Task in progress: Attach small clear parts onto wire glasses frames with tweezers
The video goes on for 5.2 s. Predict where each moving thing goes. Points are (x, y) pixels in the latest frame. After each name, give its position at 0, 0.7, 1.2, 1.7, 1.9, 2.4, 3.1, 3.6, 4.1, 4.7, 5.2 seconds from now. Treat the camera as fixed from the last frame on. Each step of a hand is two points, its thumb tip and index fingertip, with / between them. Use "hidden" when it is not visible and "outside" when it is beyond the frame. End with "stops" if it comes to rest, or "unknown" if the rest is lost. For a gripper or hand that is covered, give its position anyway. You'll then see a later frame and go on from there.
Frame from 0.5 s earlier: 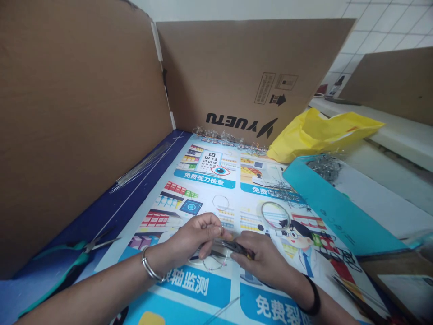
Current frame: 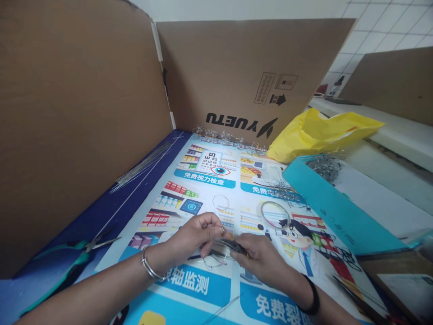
thin wire glasses frame: (217, 249) (220, 244) (218, 245) (218, 245) (218, 245) (217, 246) (218, 244) (217, 245) (216, 240) (218, 243) (218, 245)
left hand: (223, 227)/(220, 232) (224, 230)/(219, 232) (225, 231)/(218, 231) (224, 232)/(217, 231) (223, 232)/(217, 232) (223, 233)/(217, 231) (224, 230)/(220, 232) (223, 228)/(219, 233) (221, 224)/(217, 230) (223, 228)/(219, 232) (222, 236)/(216, 234)
right hand: (232, 252)/(237, 258) (233, 248)/(245, 258) (236, 248)/(239, 253) (238, 248)/(239, 251) (237, 249)/(240, 252) (237, 252)/(243, 259) (237, 253)/(252, 259) (237, 254)/(249, 260) (236, 249)/(246, 256) stops

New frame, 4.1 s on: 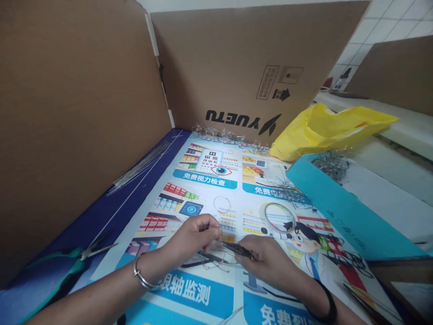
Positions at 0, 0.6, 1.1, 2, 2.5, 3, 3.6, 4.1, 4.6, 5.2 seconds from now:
small dark pliers with yellow-black handles: (241, 251) (243, 251) (241, 250) (240, 246) (240, 240) (216, 210) (206, 209) (218, 217) (231, 221) (230, 222)
thin wire glasses frame: (217, 247) (219, 251) (219, 253) (217, 245) (176, 216) (175, 217) (171, 215) (180, 225) (186, 227) (183, 230)
left hand: (222, 230)/(218, 236) (224, 235)/(220, 238) (223, 243)/(217, 240) (221, 234)/(217, 234) (173, 212)/(168, 216) (173, 211)/(168, 217) (168, 211)/(166, 217) (179, 217)/(178, 223) (186, 210)/(187, 217) (181, 207)/(186, 218)
right hand: (239, 255)/(249, 262) (238, 255)/(249, 264) (237, 252)/(247, 263) (236, 249)/(240, 256) (238, 245)/(236, 241) (218, 212)/(223, 212) (216, 207)/(216, 212) (226, 219)/(227, 221) (239, 224)/(239, 226) (236, 225)/(236, 225)

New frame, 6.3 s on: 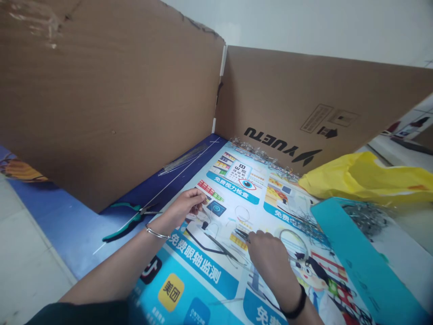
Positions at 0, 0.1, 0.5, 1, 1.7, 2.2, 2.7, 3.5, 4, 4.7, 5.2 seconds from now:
small dark pliers with yellow-black handles: (245, 237) (245, 238) (246, 237) (246, 241) (248, 240) (248, 239) (250, 239) (246, 237) (248, 233) (256, 236) (254, 235)
thin wire glasses frame: (205, 208) (205, 208) (213, 219) (217, 225) (219, 225) (219, 226) (220, 228) (222, 230) (228, 236) (239, 245) (238, 234)
left hand: (207, 196)/(205, 201) (207, 197)/(205, 202) (216, 209)/(211, 211) (219, 213)/(214, 217) (221, 214)/(215, 218) (221, 217)/(216, 220) (222, 221)/(218, 224) (224, 223)/(219, 225) (234, 227)/(229, 232) (247, 237)/(241, 241) (242, 227)/(239, 231)

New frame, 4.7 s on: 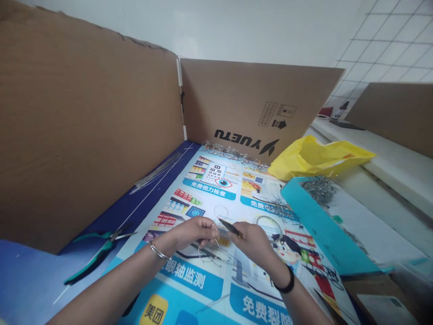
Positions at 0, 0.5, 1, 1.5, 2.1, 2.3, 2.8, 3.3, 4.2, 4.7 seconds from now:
small dark pliers with yellow-black handles: (233, 230) (230, 229) (230, 230) (232, 227) (234, 229) (231, 236) (227, 237) (226, 241) stops
thin wire glasses frame: (214, 243) (214, 233) (214, 233) (215, 234) (213, 232) (213, 233) (214, 237) (214, 242) stops
left hand: (220, 234)/(217, 239) (216, 225)/(215, 230) (216, 224)/(214, 230) (216, 231)/(213, 234) (213, 227)/(210, 231) (212, 227)/(210, 231) (214, 234)/(212, 240) (213, 240)/(213, 243) (213, 246)/(211, 248) (213, 241)/(212, 245)
right hand: (232, 232)/(236, 238) (231, 230)/(232, 231) (232, 230)/(231, 231) (234, 230)/(234, 233) (233, 230)/(232, 226) (232, 236)/(229, 227) (231, 239)/(228, 231) (231, 240)/(227, 234) stops

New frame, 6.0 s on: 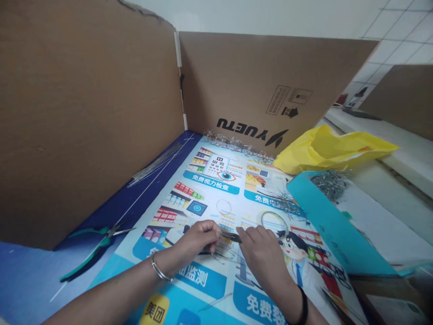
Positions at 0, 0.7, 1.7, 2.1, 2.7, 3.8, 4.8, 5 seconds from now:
small dark pliers with yellow-black handles: (235, 237) (235, 236) (236, 235) (246, 233) (240, 235) (254, 238) (242, 245) (241, 247)
thin wire glasses frame: (221, 244) (222, 246) (223, 247) (222, 245) (221, 244) (226, 245) (226, 251) (224, 251)
left hand: (223, 234)/(219, 238) (223, 231)/(220, 239) (223, 230)/(220, 239) (219, 226)/(217, 233) (220, 226)/(216, 234) (225, 232)/(224, 241) (227, 241)/(223, 250) (226, 243)/(222, 249)
right hand: (243, 238)/(237, 229) (244, 240)/(239, 229) (245, 238)/(238, 228) (247, 235)/(242, 231) (250, 237)/(244, 232) (253, 240)/(248, 227) (242, 247)/(240, 245) (242, 248)/(240, 245)

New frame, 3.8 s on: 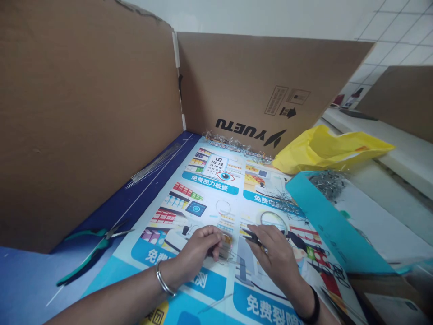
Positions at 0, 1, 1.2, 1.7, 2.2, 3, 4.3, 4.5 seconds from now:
small dark pliers with yellow-black handles: (254, 238) (241, 246) stops
thin wire glasses frame: (225, 246) (225, 252) stops
left hand: (224, 233)/(223, 242) (226, 242)/(222, 250) stops
right hand: (252, 240)/(248, 227) (242, 247)/(240, 245) (241, 248)/(239, 246) (246, 244)/(243, 242) (246, 245)/(243, 242) (240, 249)/(243, 255) stops

